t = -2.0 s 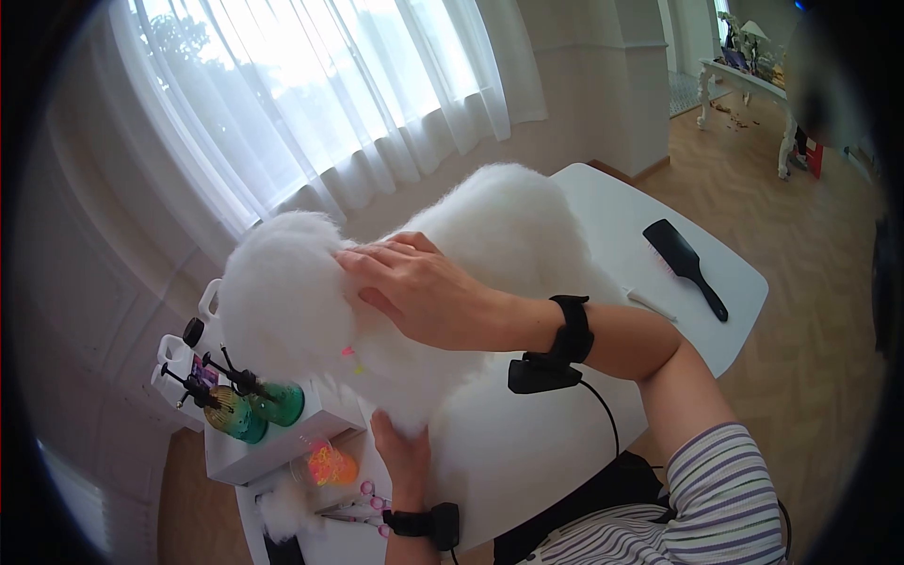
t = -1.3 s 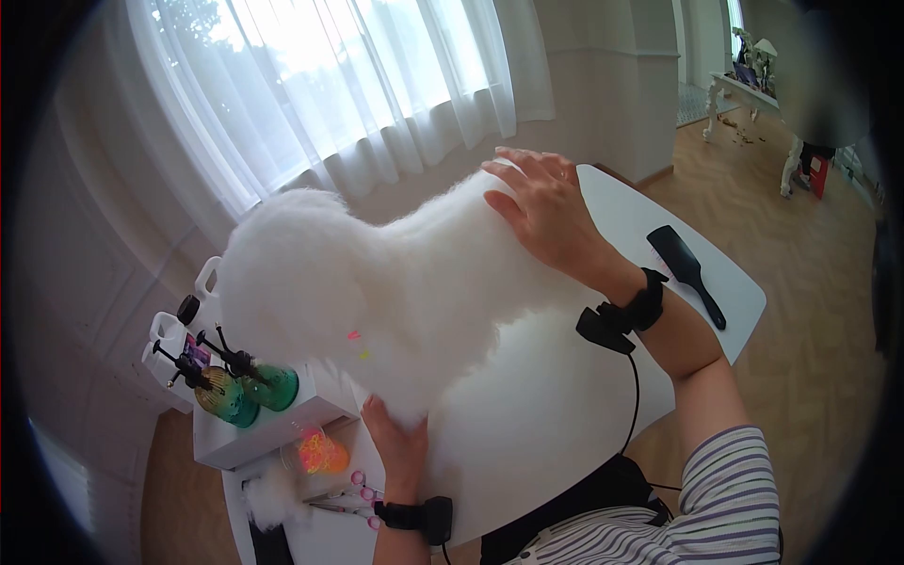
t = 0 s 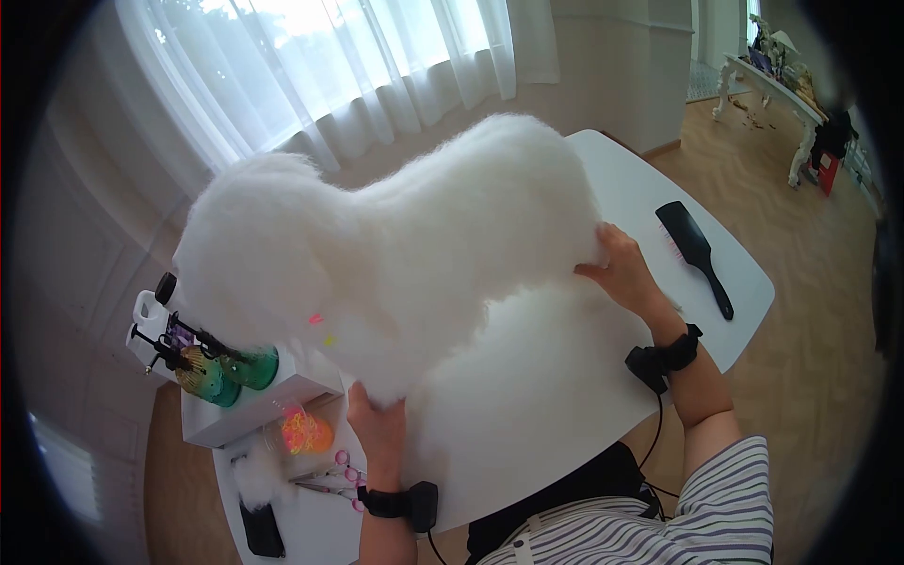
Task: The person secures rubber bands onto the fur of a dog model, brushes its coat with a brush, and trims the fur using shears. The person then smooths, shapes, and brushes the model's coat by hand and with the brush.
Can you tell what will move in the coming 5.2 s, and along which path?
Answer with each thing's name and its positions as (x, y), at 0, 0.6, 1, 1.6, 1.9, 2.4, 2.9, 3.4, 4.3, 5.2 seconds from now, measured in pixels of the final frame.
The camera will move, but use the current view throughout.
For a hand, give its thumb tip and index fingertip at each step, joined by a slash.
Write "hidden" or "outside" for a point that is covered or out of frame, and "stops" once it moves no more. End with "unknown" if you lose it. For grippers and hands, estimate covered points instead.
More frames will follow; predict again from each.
fluffy white dog model: (393, 258) (405, 255) (417, 254) (398, 253) stops
black paddle brush: (692, 247) (692, 247) (692, 247) (693, 247) (699, 166) (501, 201) (637, 237) (408, 160) (479, 20) (461, 57)
left hand: (398, 392)/(372, 375) (406, 400)/(378, 375) (403, 392)/(373, 371) (382, 402)/(335, 384) (369, 396)/(347, 389) (372, 394)/(364, 391) (375, 391)/(361, 384) (374, 391)/(361, 385) (384, 389)/(354, 373) (396, 388)/(361, 373)
right hand: (575, 272)/(589, 238) (585, 274)/(587, 220) (590, 290)/(595, 229) (706, 281)/(714, 244) (698, 231)/(710, 189) (563, 284)/(544, 234) (649, 277)/(651, 242) (511, 192)/(450, 156) (557, 79)/(533, 36) (504, 61)/(480, 43)

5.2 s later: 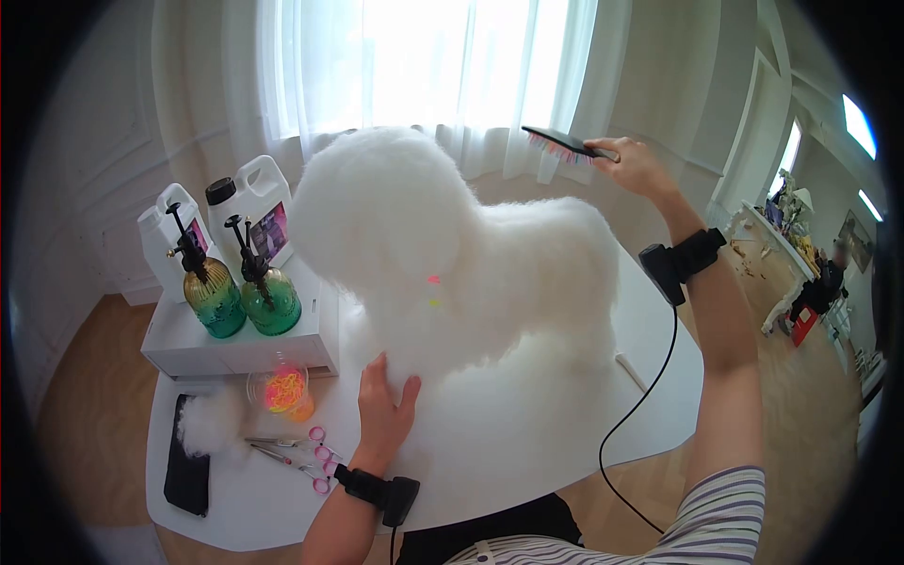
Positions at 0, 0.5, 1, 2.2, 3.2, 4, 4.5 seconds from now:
fluffy white dog model: (459, 268) (457, 269) (463, 277) (475, 337) (470, 275) (462, 286) (462, 286)
black paddle brush: (568, 144) (474, 43) (543, 162) (261, 329) (404, 462) (289, 444) (328, 387)
left hand: (414, 378)/(384, 355) (417, 388)/(387, 357) (434, 406)/(415, 364) (445, 413)/(421, 375) (429, 408)/(415, 375) (351, 435)/(376, 450) (359, 421)/(370, 421)
right hand: (597, 162)/(585, 141) (520, 75)/(509, 55) (578, 149)/(561, 142) (393, 372)/(293, 323) (514, 445)/(444, 437) (440, 490)/(405, 479) (551, 400)/(546, 380)

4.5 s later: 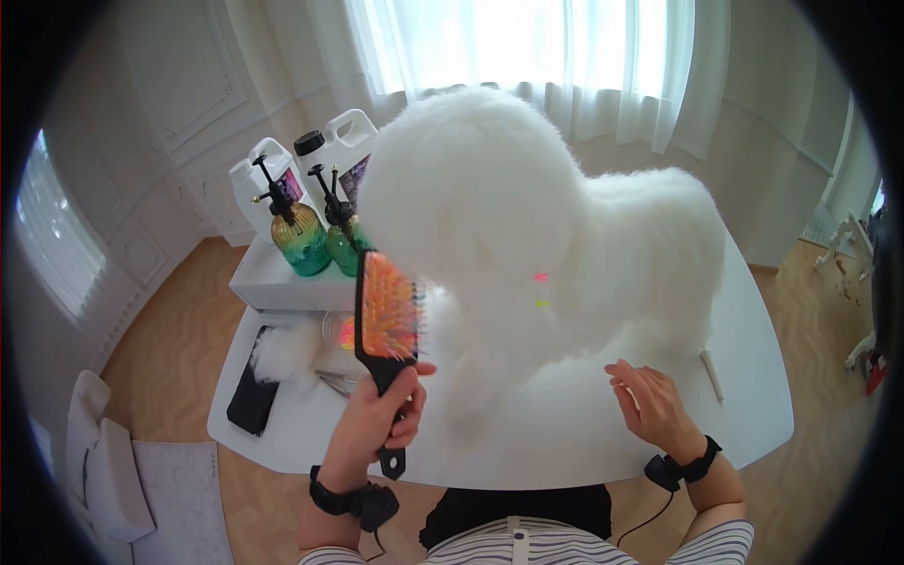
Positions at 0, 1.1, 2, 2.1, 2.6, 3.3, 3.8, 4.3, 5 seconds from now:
black paddle brush: (388, 332) (355, 324) (470, 443) (503, 448) (644, 412) (729, 310) (778, 274) (736, 275) (588, 126)
left hand: (410, 369)/(425, 371) (308, 329)/(273, 304) (415, 414)/(442, 400) (436, 437)/(469, 416) (599, 480)/(592, 479) (525, 429)/(533, 407) (451, 332)/(430, 316) (493, 373)/(451, 315) (501, 381)/(484, 342)
right hand: (617, 387)/(615, 365) (620, 373)/(614, 357) (614, 381)/(605, 365) (603, 395)/(593, 374) (594, 482)/(554, 417) (703, 345)/(694, 338) (778, 299)/(766, 323) (742, 273)/(741, 297) (640, 119)/(634, 116)

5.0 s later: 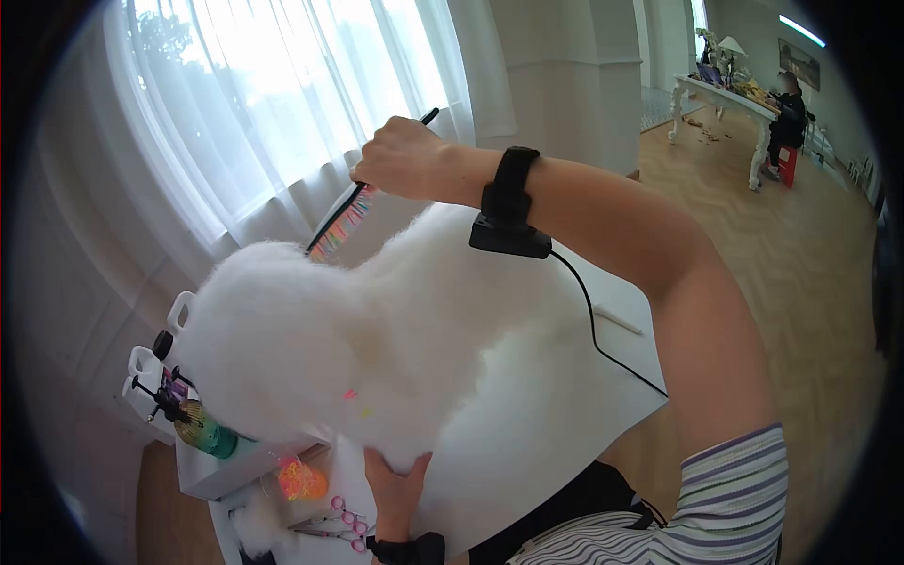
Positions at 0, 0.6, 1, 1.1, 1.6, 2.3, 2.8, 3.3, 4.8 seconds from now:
black paddle brush: (349, 209) (555, 198) (366, 193) (412, 165) (573, 217) (585, 290) (488, 350) (528, 327) (560, 259)
right hand: (391, 170)/(385, 169) (567, 184)/(560, 179) (461, 155)/(410, 138) (499, 162)/(462, 133) (603, 249)/(599, 217) (594, 316)/(603, 286) (549, 349)/(526, 330) (549, 342)/(555, 311) (572, 289)/(586, 253)

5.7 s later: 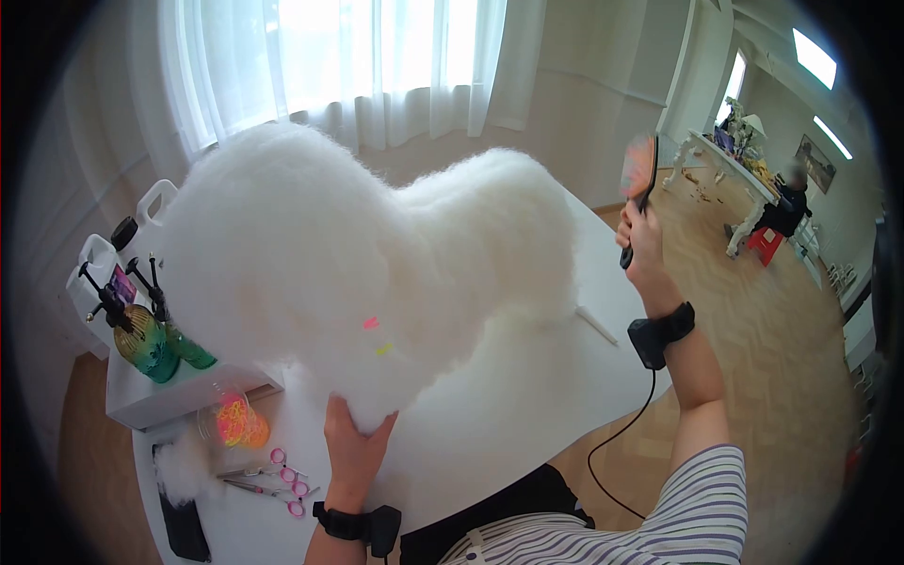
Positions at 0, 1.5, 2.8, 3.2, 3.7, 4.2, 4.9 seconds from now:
fluffy white dog model: (381, 271) (380, 272) (374, 259) (370, 266) (364, 272) (323, 267) (331, 290)
black paddle brush: (640, 186) (617, 269) (622, 276) stops
left hand: (390, 412)/(359, 396) (389, 413)/(357, 395) (396, 411)/(355, 394) (310, 361)/(307, 349) (340, 348)/(341, 328) (336, 385)/(335, 366) (360, 394)/(349, 381)
right hand: (627, 199)/(626, 205) (632, 303)/(631, 274) (565, 244)/(548, 236) (525, 309)/(536, 248) (507, 267)/(526, 226) (445, 227)/(457, 190) (418, 187)/(398, 188)

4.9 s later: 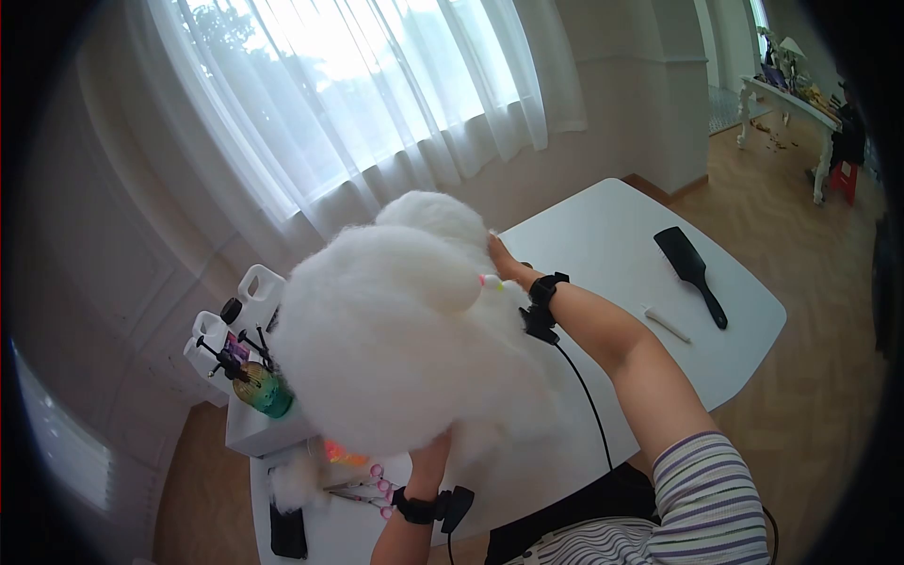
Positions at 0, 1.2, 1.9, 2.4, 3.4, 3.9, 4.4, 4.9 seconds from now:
fluffy white dog model: (410, 332) (459, 318) (415, 345) stops
left hand: (442, 415)/(434, 405) (472, 413)/(448, 387) (414, 414)/(354, 370) (422, 494)/(405, 440) (351, 404)/(288, 305) (340, 432)/(289, 348) (242, 304)/(292, 253) (269, 297)/(314, 251)
right hand: (467, 231)/(455, 233) (526, 393)/(511, 332) (463, 438)/(440, 364) (496, 403)/(477, 343) (495, 374)/(471, 239) (511, 373)/(482, 262) (399, 206)/(386, 219) (428, 202)/(418, 226)

